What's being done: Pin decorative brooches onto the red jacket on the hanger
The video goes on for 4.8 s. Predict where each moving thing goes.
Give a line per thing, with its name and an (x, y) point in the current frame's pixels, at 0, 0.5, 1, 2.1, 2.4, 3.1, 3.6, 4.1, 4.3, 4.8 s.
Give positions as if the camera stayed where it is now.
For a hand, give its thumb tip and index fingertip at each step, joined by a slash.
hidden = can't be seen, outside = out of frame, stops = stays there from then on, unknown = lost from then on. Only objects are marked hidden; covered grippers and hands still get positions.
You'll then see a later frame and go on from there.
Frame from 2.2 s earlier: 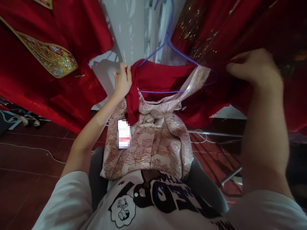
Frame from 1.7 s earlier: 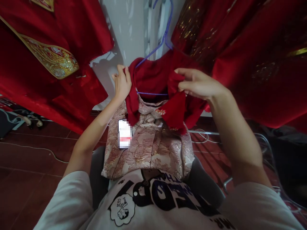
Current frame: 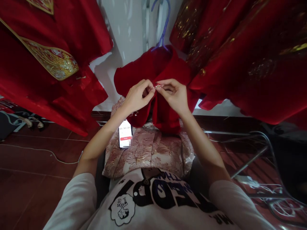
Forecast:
left hand: (151, 91)/(152, 92) (152, 95)/(153, 95) (154, 94)/(158, 94) (141, 107)/(142, 100) (139, 105)/(141, 99) (136, 101)/(137, 99) (136, 102)/(136, 98) (135, 102)/(137, 100) (135, 102)/(137, 100) (136, 118)/(138, 117)
right hand: (155, 89)/(156, 84) (154, 91)/(156, 85) (156, 98)/(156, 85) (160, 104)/(163, 98) (150, 112)/(152, 106) (145, 106)/(148, 105) (140, 102)/(142, 101) (141, 101)/(142, 101) (141, 101)/(142, 101) (150, 117)/(151, 116)

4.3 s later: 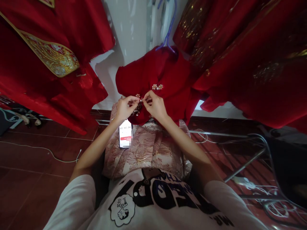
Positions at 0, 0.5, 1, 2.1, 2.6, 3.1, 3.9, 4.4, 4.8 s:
left hand: (137, 102)/(139, 100) (137, 118)/(140, 117) (138, 119)/(140, 118) (140, 117)/(140, 117) (141, 120)/(140, 117) (141, 115)/(140, 118) (137, 97)/(136, 99) (139, 101)/(137, 101) (140, 97)/(140, 101)
right hand: (143, 100)/(144, 100) (151, 117)/(152, 116) (148, 120)/(150, 117) (145, 115)/(144, 114) (157, 102)/(159, 102) (166, 95)/(169, 96) (164, 96)/(168, 97) (165, 93)/(167, 91) (157, 90)/(155, 87)

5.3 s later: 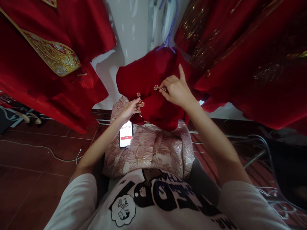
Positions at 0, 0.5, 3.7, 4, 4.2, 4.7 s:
pink brocade dress: (150, 147) (150, 147) (151, 136) stops
right hand: (158, 91)/(156, 89) (160, 88)/(158, 90) (200, 103)/(200, 104) unknown

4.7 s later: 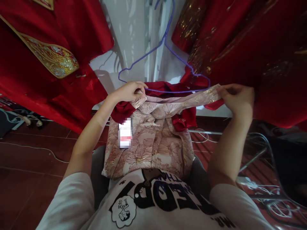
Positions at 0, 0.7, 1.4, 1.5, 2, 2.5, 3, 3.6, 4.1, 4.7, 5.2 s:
red jacket with pearl clasps: (158, 91) (158, 91) (158, 91) (158, 91) (158, 91) (157, 93) (158, 93) (151, 82) (156, 80) (160, 79) (166, 78)
left hand: (143, 96)/(144, 97) (146, 99)/(145, 99) (110, 82)/(111, 85) (112, 78)/(111, 83) (121, 59)/(121, 67) (133, 86)/(129, 84) (122, 84)/(119, 84) (117, 39)/(111, 53) (144, 71)/(141, 70) (138, 74)/(136, 71) (138, 77)/(136, 75)
right hand: (219, 91)/(215, 90) (200, 69)/(197, 69) (197, 66)/(197, 69) (196, 66)/(197, 69) (193, 67)/(196, 71) (193, 67)/(195, 71) (193, 67)/(196, 71) (187, 71)/(196, 80) (170, 80)/(178, 85) (185, 75)/(189, 66) unknown

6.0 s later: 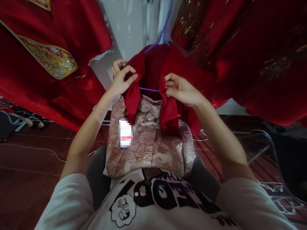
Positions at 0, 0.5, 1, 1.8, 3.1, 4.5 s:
red jacket with pearl clasps: (158, 80) (158, 82) (157, 85) (157, 85) (154, 88) (154, 87)
left hand: (138, 76)/(134, 75) (150, 86)/(150, 79) (149, 91)/(148, 86) (153, 93)/(154, 92) (141, 100)/(146, 98) (129, 100)/(131, 98)
right hand: (160, 96)/(163, 84) (154, 87)/(158, 80) (155, 90)/(157, 84) (153, 89)/(159, 84) (151, 107)/(157, 86) (173, 99)/(176, 91)

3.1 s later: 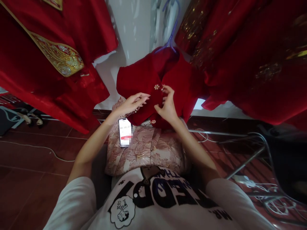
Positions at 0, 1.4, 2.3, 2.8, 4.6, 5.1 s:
left hand: (146, 99)/(150, 98) (133, 99)/(135, 97) (138, 102)/(141, 97) (140, 102)/(140, 98) (136, 114)/(129, 117) (137, 116)/(135, 111)
right hand: (154, 106)/(161, 86) (176, 99)/(179, 91) (138, 102)/(143, 96) (142, 99)/(144, 94) (157, 113)/(154, 112) (155, 117)/(152, 114)

